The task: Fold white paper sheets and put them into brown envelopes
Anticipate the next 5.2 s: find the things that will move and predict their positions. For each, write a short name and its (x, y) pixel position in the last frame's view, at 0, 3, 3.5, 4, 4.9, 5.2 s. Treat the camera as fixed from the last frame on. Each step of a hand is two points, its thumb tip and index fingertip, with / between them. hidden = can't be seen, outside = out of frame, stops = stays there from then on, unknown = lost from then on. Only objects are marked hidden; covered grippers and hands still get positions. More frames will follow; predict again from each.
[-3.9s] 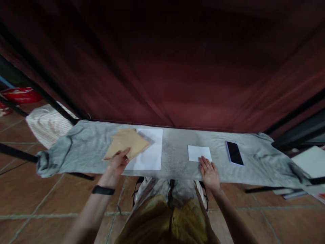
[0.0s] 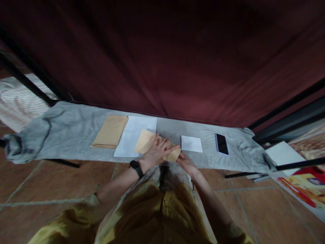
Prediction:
brown envelope: (156, 145) (177, 168) (175, 171) (169, 162) (170, 159) (171, 160)
left hand: (165, 158)/(178, 146) (161, 148)/(162, 148) (167, 182)/(182, 164) (161, 169)/(173, 154) (165, 170)/(170, 150) (167, 175)/(172, 151)

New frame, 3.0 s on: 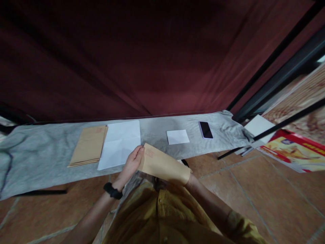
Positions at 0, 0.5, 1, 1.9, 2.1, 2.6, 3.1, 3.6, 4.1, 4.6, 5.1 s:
brown envelope: (164, 165) (162, 168) (155, 161) (156, 158) (157, 159) (155, 158) (154, 155) (152, 158) (149, 159) (147, 158) (146, 161)
small folded white paper: (178, 137) (178, 137) (178, 137) (178, 137) (178, 137) (178, 137) (178, 137) (177, 136) (183, 137) (180, 148) (180, 153)
left hand: (143, 149)/(146, 149) (158, 181)/(168, 159) (150, 170)/(158, 152) (154, 170)/(155, 149) (157, 174)/(156, 149) (157, 167)/(155, 147) (156, 164)/(156, 144) (155, 166)/(154, 148) (153, 169)/(150, 149) stops

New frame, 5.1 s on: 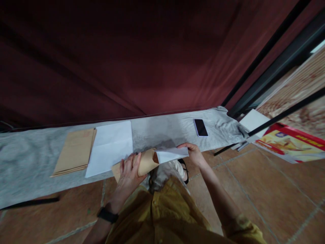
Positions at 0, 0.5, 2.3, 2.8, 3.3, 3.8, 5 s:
brown envelope: (137, 165) (139, 165) (153, 137) stops
left hand: (144, 172)/(140, 154) (146, 171)/(142, 154) (148, 160)/(135, 149) (159, 153)/(156, 155) (153, 154)/(150, 155) (150, 151)/(147, 150) (151, 155)/(154, 151)
right hand: (184, 152)/(178, 150) (180, 154)/(174, 154) (166, 151)/(168, 150) (162, 151)/(164, 151) (169, 153)/(169, 150) (161, 156)/(156, 152) (161, 151)/(160, 151)

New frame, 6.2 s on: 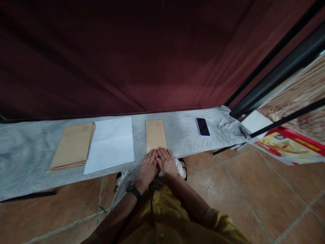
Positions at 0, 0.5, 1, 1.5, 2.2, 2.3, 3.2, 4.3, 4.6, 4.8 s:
brown envelope: (156, 136) (155, 135) (154, 136) (154, 137) (154, 136) (155, 136) (157, 134) (165, 134) stops
left hand: (155, 164)/(158, 153) (156, 163)/(153, 152) (161, 164)/(162, 152) (158, 165)/(160, 153) (154, 166)/(151, 153) (155, 164)/(150, 153) (153, 151)/(151, 146) unknown
right hand: (158, 159)/(156, 150) (162, 158)/(160, 150) (162, 158)/(160, 150) (159, 160)/(158, 151) (166, 158)/(165, 149) (165, 158)/(165, 148) (157, 156)/(155, 149) (169, 149)/(167, 151) (164, 156)/(163, 148) (169, 156)/(169, 147)

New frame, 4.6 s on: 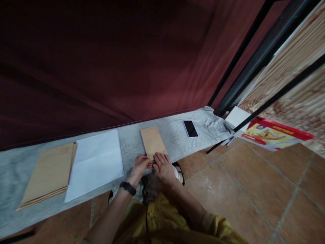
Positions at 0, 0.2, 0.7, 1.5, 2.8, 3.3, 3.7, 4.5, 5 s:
brown envelope: (153, 142) (153, 143) (154, 140) (171, 129) (176, 131) stops
creased white paper sheet: (95, 163) (95, 163) (95, 163) (95, 163) (95, 163) (93, 162) (95, 164) (116, 160) (135, 165)
right hand: (155, 165)/(153, 156) (160, 163)/(159, 154) (170, 154)/(167, 155) (176, 142)/(179, 144) (182, 142)/(180, 145) (151, 157)/(151, 158) (136, 162)/(135, 163) (140, 151)/(135, 156) (149, 150)/(149, 153)

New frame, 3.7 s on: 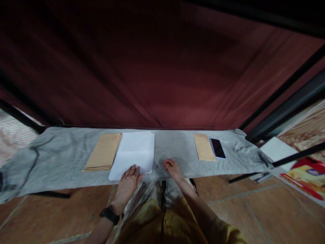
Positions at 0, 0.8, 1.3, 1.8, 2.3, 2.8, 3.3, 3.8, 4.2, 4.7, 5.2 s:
creased white paper sheet: (134, 154) (152, 156) (166, 165) (189, 137) (169, 162) (176, 155) (175, 154) (175, 152) (175, 152) (177, 155) (177, 152)
left hand: (140, 175)/(140, 169) (152, 182)/(158, 177) (170, 192)/(174, 191) (169, 157)/(166, 150) (164, 161)/(162, 158) (166, 153)/(164, 149) (165, 165)/(159, 156) (163, 164)/(161, 157) (171, 176)/(172, 165) (167, 174)/(171, 173) (166, 168)/(165, 166)
right hand: (164, 163)/(163, 164) (171, 154)/(165, 158) (179, 156)/(179, 158) (184, 151)/(180, 143) (179, 165)/(177, 159) (193, 164)/(191, 165) (190, 160)/(188, 159) (184, 177)/(182, 166) (190, 173)/(183, 168) (190, 174)/(185, 169) (190, 163)/(190, 168)

